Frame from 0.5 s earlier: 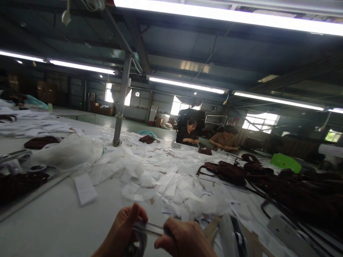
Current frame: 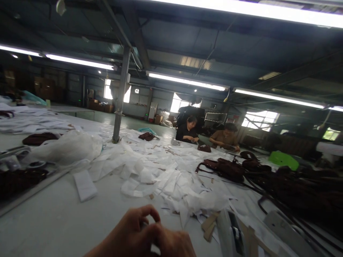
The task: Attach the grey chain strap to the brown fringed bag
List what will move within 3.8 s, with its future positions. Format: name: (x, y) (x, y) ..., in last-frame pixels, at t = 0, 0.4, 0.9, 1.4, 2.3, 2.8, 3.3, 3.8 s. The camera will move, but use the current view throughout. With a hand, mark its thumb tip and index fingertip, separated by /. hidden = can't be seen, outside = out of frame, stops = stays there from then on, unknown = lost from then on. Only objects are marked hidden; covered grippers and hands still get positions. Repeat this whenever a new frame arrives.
grey coiled strap: (146, 232) (147, 217) (140, 212) (145, 214) (134, 194) (143, 196) (139, 176) (133, 182)
left hand: (159, 221)/(156, 224) (143, 192)/(149, 200) (133, 183)/(135, 189) (146, 188)/(142, 195) (140, 171)/(135, 172) (136, 172)/(136, 175) (132, 155)/(133, 158) (132, 160)/(131, 164)

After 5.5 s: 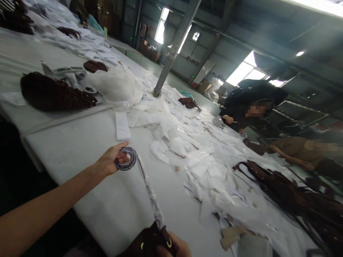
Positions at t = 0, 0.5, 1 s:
grey coiled strap: (125, 158) (165, 164) (177, 175)
left hand: (131, 143)/(120, 150) (168, 146)/(161, 152) (193, 155)/(183, 156)

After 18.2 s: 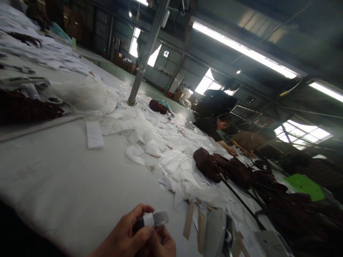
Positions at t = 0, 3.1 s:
grey coiled strap: (147, 223) (182, 225)
white paper strip: (148, 221) (187, 228)
left hand: (152, 221)/(153, 212) (99, 214)/(103, 199)
right hand: (151, 219)/(153, 228) (189, 228)/(187, 231)

